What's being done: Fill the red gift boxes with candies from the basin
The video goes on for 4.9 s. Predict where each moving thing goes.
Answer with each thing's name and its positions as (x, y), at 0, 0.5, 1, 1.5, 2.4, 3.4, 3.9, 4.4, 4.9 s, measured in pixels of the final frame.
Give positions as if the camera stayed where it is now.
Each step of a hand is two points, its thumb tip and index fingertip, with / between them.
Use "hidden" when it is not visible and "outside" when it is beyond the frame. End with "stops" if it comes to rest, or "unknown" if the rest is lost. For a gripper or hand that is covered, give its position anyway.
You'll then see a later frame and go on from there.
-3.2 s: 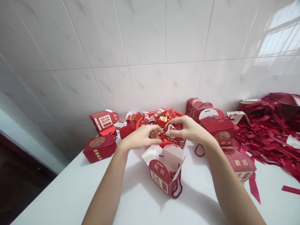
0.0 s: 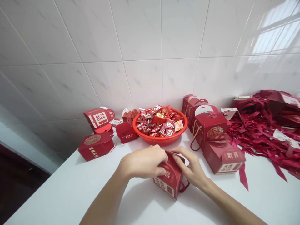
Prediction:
red gift box with white label and cord: (169, 177) (168, 176) (167, 166) (171, 165) hidden (238, 139) stops
dark red gift box with gold emblem: (97, 146) (97, 146) (97, 146) (97, 146) (97, 146) (97, 146) (97, 146) (106, 150) (119, 155)
left hand: (163, 173)/(158, 175) (169, 175)/(164, 164) (171, 164)/(159, 156) (174, 164)/(163, 163) (176, 192)/(183, 175) (162, 130)/(162, 127) (119, 112)/(119, 112) unknown
right hand: (174, 156)/(168, 153) (177, 153)/(174, 155) (169, 166)/(170, 145) (162, 175)/(170, 151) unknown

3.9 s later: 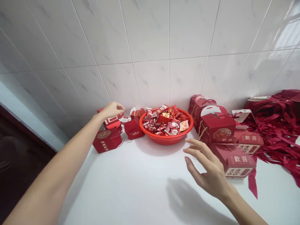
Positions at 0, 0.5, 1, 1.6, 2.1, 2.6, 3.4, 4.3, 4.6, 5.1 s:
dark red gift box with gold emblem: (107, 140) (114, 144) (124, 150) (165, 159) (167, 165) (166, 166) (170, 159) stops
right hand: (189, 157)/(184, 152) (180, 160)/(176, 158) (170, 168)/(164, 155) (171, 166)/(168, 158) (179, 149)/(177, 144) (178, 155)/(174, 147) (180, 163)/(180, 141) (189, 144)/(187, 140) (190, 144)/(188, 142) (193, 141)/(192, 134)

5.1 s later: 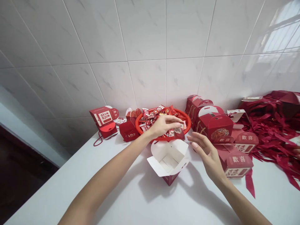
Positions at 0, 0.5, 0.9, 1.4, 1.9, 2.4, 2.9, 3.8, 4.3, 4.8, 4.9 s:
dark red and white wrapped candy: (180, 129) (195, 139) (194, 140) (193, 141) (193, 141) (194, 140) (194, 140) (169, 168) stops
red and gold wrapped candy: hidden hidden hidden hidden hidden (158, 122) (170, 139) (162, 162) stops
left hand: (182, 126)/(182, 123) (160, 134)/(153, 137) (157, 139)/(160, 134) (158, 129)/(160, 116) (158, 126)/(159, 118) (158, 125)/(156, 117) (168, 141)/(172, 132) (156, 132)/(159, 132) (159, 131)/(158, 128) (161, 136)/(157, 139) (160, 138)/(158, 139)
right hand: (193, 142)/(191, 135) (194, 140)/(193, 144) (192, 141)/(191, 145) (192, 142)/(190, 147) (192, 142)/(191, 146) (193, 141)/(191, 145) (194, 141)/(190, 141) (182, 156)/(178, 158) (181, 158)/(178, 160) stops

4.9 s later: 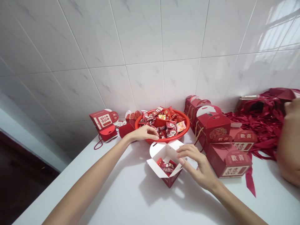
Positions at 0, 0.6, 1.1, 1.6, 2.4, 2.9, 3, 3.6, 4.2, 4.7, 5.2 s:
red candy packet with white dots: hidden (154, 130) (163, 149) (173, 155) (174, 153) (175, 152) (175, 150) (178, 155) (177, 155) (175, 155) (169, 158)
left hand: (159, 139)/(158, 140) (158, 126)/(155, 128) (167, 143)/(163, 145) (178, 152)/(179, 152) (179, 160)/(179, 157) (179, 157)/(181, 156) (178, 156)/(181, 153) (179, 156)/(177, 161) (176, 151)/(174, 161) (180, 157)/(175, 162) (166, 151)/(167, 145)
right hand: (180, 158)/(177, 161) (179, 161)/(177, 161) (177, 163)/(175, 162) (176, 162)/(173, 164) (177, 160)/(177, 165) (178, 159)/(176, 160) (181, 157)/(176, 154) (183, 156)/(185, 147) (185, 154)/(184, 151) (182, 155)/(181, 153) (181, 159)/(179, 157)

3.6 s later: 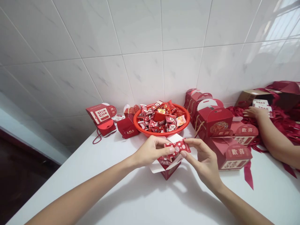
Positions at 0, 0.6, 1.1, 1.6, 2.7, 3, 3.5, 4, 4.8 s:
dark red gift box with gold emblem: (166, 161) (166, 161) (166, 161) (166, 161) (159, 166) (159, 166) (160, 168) (163, 171) outside
red candy packet with white dots: (178, 149) (177, 149) (174, 150) (168, 152) hidden hidden hidden hidden hidden
left hand: (178, 151)/(176, 155) (176, 145)/(173, 155) (180, 151)/(174, 156) (165, 146)/(166, 139) (145, 166)/(154, 157) (148, 161)/(152, 154) (152, 162)/(156, 142) (158, 168)/(161, 160) (164, 194)/(170, 189)
right hand: (183, 150)/(185, 141) (184, 148)/(183, 145) (182, 150)/(180, 148) (180, 153)/(179, 151) (174, 167)/(172, 154) (173, 170)/(170, 159) (173, 178)/(163, 170) (170, 164)/(167, 159) outside

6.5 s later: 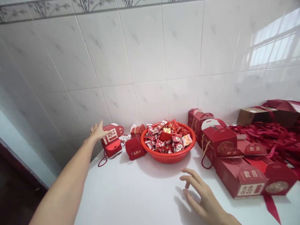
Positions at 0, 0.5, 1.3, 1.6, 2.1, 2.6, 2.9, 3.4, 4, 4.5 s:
red gift box with white label: (112, 127) (113, 120) (167, 192) (162, 195) (167, 207) (171, 202) (171, 204) (171, 186) stops
small dark red box with gold lettering: (135, 149) (135, 149) (135, 149) (135, 149) (135, 149) (135, 149) (135, 149) (135, 149) (131, 141) (129, 147)
right hand: (187, 188)/(180, 182) (185, 192)/(178, 180) (189, 200)/(177, 177) (185, 200)/(174, 178) (174, 197)/(166, 177) (189, 202)/(185, 193) (190, 217)/(180, 168) (187, 196)/(184, 162) (196, 174)/(189, 159) (193, 176)/(186, 164)

